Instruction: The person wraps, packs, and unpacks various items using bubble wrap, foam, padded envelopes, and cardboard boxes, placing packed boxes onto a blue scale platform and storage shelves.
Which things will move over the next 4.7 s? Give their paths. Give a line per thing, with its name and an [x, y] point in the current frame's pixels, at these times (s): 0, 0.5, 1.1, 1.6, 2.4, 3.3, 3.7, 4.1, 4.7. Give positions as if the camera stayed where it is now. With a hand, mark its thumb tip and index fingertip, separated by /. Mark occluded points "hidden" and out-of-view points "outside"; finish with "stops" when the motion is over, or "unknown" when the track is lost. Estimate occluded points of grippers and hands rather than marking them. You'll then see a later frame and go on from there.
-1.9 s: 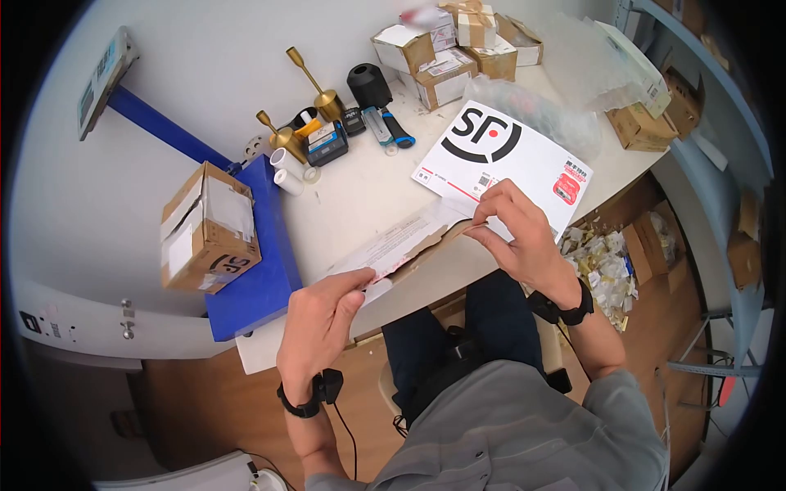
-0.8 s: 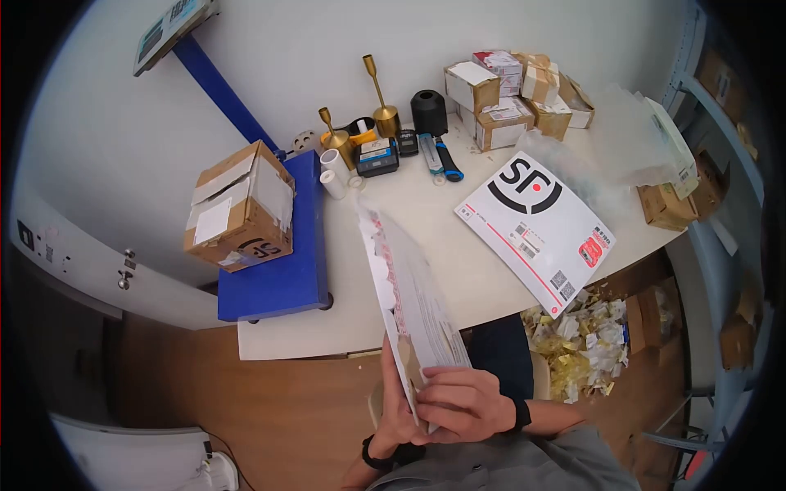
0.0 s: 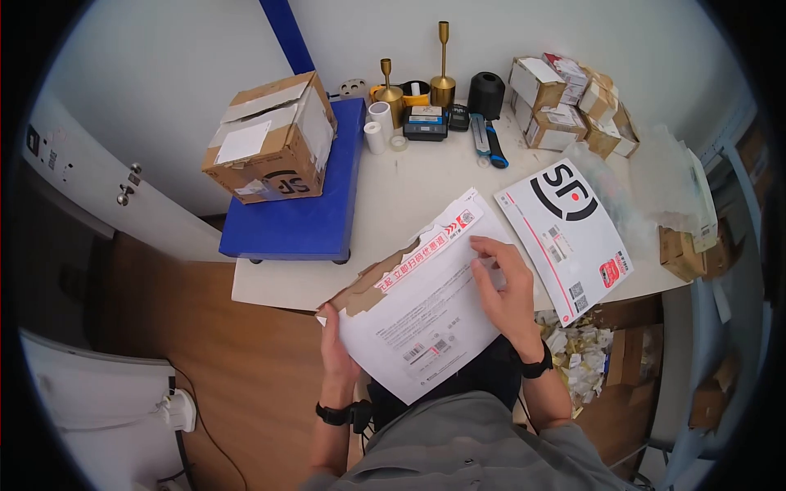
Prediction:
white SF envelope with torn flap: [415, 301] [432, 308] [428, 314] [437, 308] [434, 308] [448, 307] [447, 307] [447, 305] [437, 306]
left hand: [325, 305]/[354, 287] [338, 302]/[362, 290] [354, 295]/[362, 288] [427, 289]/[408, 248] [430, 272]/[434, 257] [435, 263]/[439, 250] [437, 252]/[437, 251] [418, 279]/[418, 264] [404, 315]/[395, 295]
right hand: [476, 269]/[476, 252] [483, 251]/[465, 247] [479, 255]/[463, 256] [482, 250]/[461, 256] [457, 265]/[449, 260] [461, 282]/[468, 251] [461, 281]/[468, 251] [459, 281]/[456, 253] [456, 282]/[451, 254]

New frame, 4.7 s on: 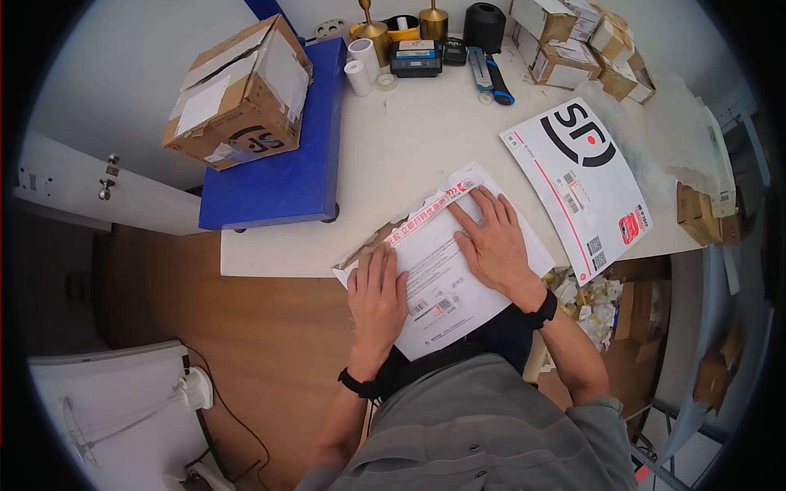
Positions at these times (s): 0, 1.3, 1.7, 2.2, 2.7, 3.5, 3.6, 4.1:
white SF envelope with torn flap: [440, 264] [429, 263] [430, 272] [430, 273] [425, 275] [440, 323] [446, 323] [499, 269]
left hand: [403, 275]/[392, 254] [358, 285]/[357, 281] [356, 286]/[357, 281] [366, 287]/[354, 269] [369, 301]/[353, 272] [378, 343]/[383, 323] [381, 354]/[387, 334] [431, 420]/[443, 409]
right hand: [460, 236]/[454, 204] [403, 269]/[389, 236] [427, 246]/[412, 215] [433, 245]/[423, 229] [412, 251]/[404, 238] [460, 367]/[464, 358] [470, 369]/[471, 360] [497, 383]/[528, 360]

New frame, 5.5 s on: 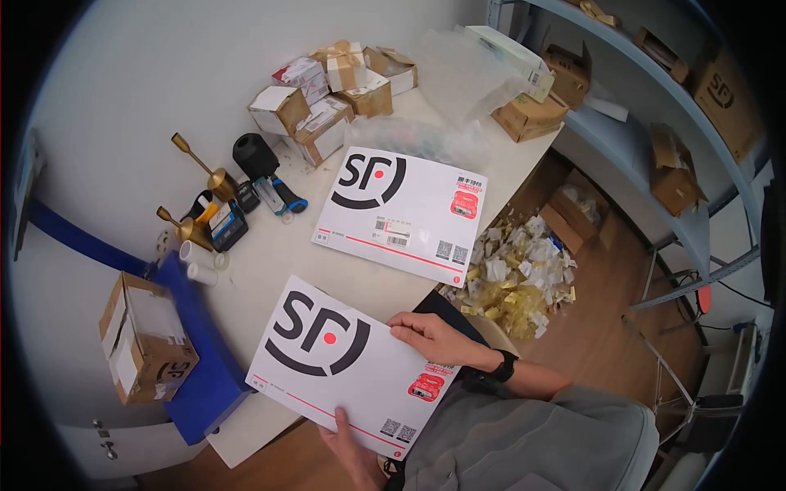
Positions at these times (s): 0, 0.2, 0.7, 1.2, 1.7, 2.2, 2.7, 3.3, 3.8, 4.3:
white SF envelope with torn flap: [350, 366] [348, 371] [364, 359] [346, 362] [347, 360] [353, 344] [351, 395] [354, 344] [333, 274] [325, 263]
white SF envelope with shipping label: [400, 212] [400, 212] [400, 212] [403, 214] [404, 202] [386, 263] [342, 297] [360, 334] [349, 297] [348, 279]
left hand: [335, 408]/[322, 397] [333, 410]/[324, 398] [334, 402]/[326, 387] [328, 401]/[323, 387] [323, 404]/[322, 384] [336, 386]/[335, 372] [321, 400]/[337, 371] [345, 386]/[351, 370] [305, 389]/[246, 386] [291, 346]/[254, 341]
right hand: [395, 328]/[386, 327] [394, 337]/[393, 339] [405, 346]/[401, 336] [475, 227]/[483, 227] [480, 231]/[485, 235] [482, 269]/[487, 269] [450, 284]/[449, 286] [429, 331]/[428, 331] [433, 275]/[428, 269] [404, 272]/[401, 268]

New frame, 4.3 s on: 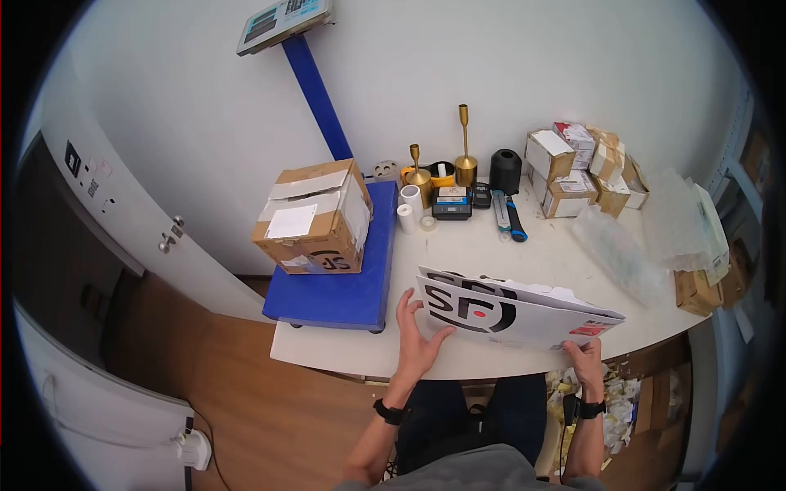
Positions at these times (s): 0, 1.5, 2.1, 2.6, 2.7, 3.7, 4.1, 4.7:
white SF envelope with torn flap: [516, 292] [742, 284] [755, 296] [749, 235] [725, 209] [692, 216] [692, 219] [688, 208]
white SF envelope with shipping label: [516, 315] [737, 284] [750, 297] [742, 233] [718, 208] [685, 216] [686, 220] [683, 210]
translucent bubble wrap sheet: [678, 223] [678, 223] [678, 223] [695, 228] [686, 220] [685, 216] [685, 215] [676, 204]
flat brown cardboard box: [696, 292] [696, 292] [696, 292] [696, 292] [696, 292] [696, 292] [696, 292] [690, 271]
left hand: [443, 326]/[420, 299] [498, 316]/[495, 293] [675, 275]/[679, 263] [671, 260]/[660, 230] [664, 259]/[655, 230] [677, 261]/[667, 244] [689, 271]/[669, 238] [687, 264]/[675, 226]
right hand: [561, 341]/[560, 337] [706, 356]/[707, 348] [725, 345]/[721, 342] [722, 270]/[718, 268] [704, 250]/[702, 248] [679, 264]/[683, 260] [680, 286]/[686, 282] [702, 271]/[714, 274]

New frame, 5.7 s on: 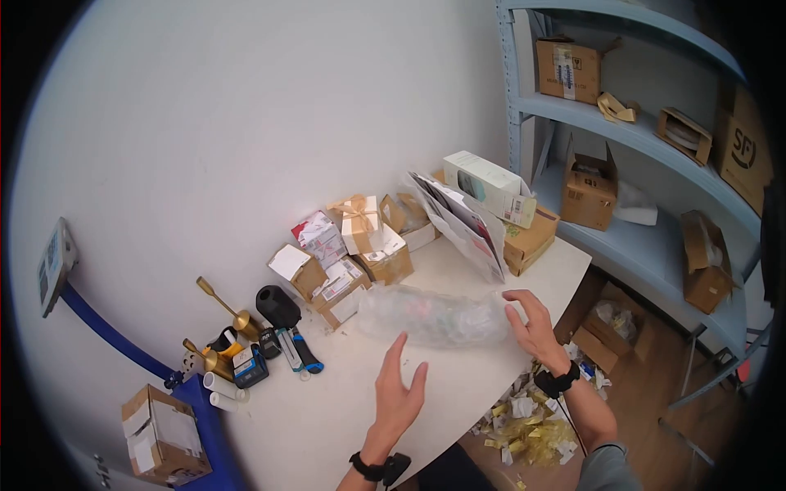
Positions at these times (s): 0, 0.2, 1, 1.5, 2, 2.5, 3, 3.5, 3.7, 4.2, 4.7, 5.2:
bubble-wrapped bottle: [436, 318] [436, 318] [422, 318] [409, 321] [410, 296] [422, 288] stops
left hand: [423, 367]/[401, 336] [352, 459]/[335, 442] outside/[315, 489] outside/[317, 490] outside/[317, 490] outside/[318, 490] stops
right hand: [515, 302]/[516, 289] [462, 298]/[460, 288] [424, 289]/[439, 248] [425, 317]/[389, 307] [418, 297]/[393, 266] [335, 319]/[330, 284] [319, 314]/[330, 301] [350, 255]/[366, 218] [350, 245]/[363, 218] [344, 233]/[365, 209] [292, 299]/[274, 266] [283, 284]/[286, 256]

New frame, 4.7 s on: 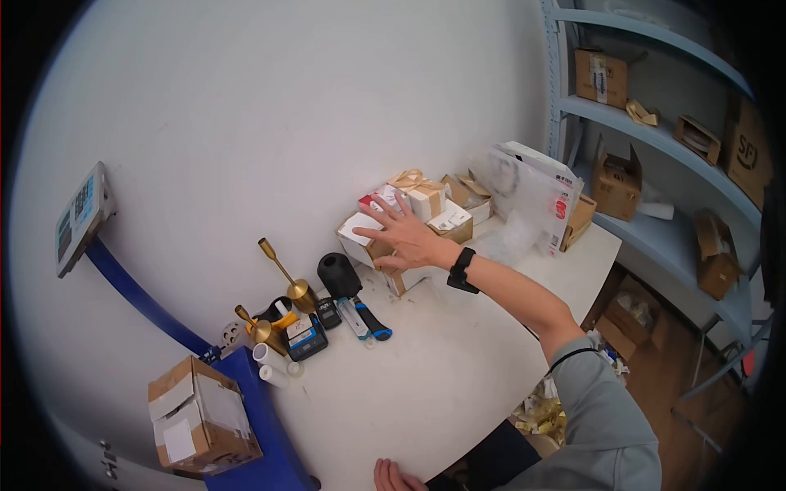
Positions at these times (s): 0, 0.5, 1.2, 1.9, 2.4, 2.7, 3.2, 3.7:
left hand: [400, 476]/[392, 466] [401, 474]/[394, 467] [401, 474]/[394, 466] [401, 474]/[394, 466] [402, 472]/[393, 464] outside/[358, 489] unknown
right hand: [374, 259]/[359, 225] [357, 248]/[360, 221] [362, 244]/[368, 216] [341, 255]/[349, 228] [182, 379]/[208, 342] [192, 386]/[211, 356] unknown

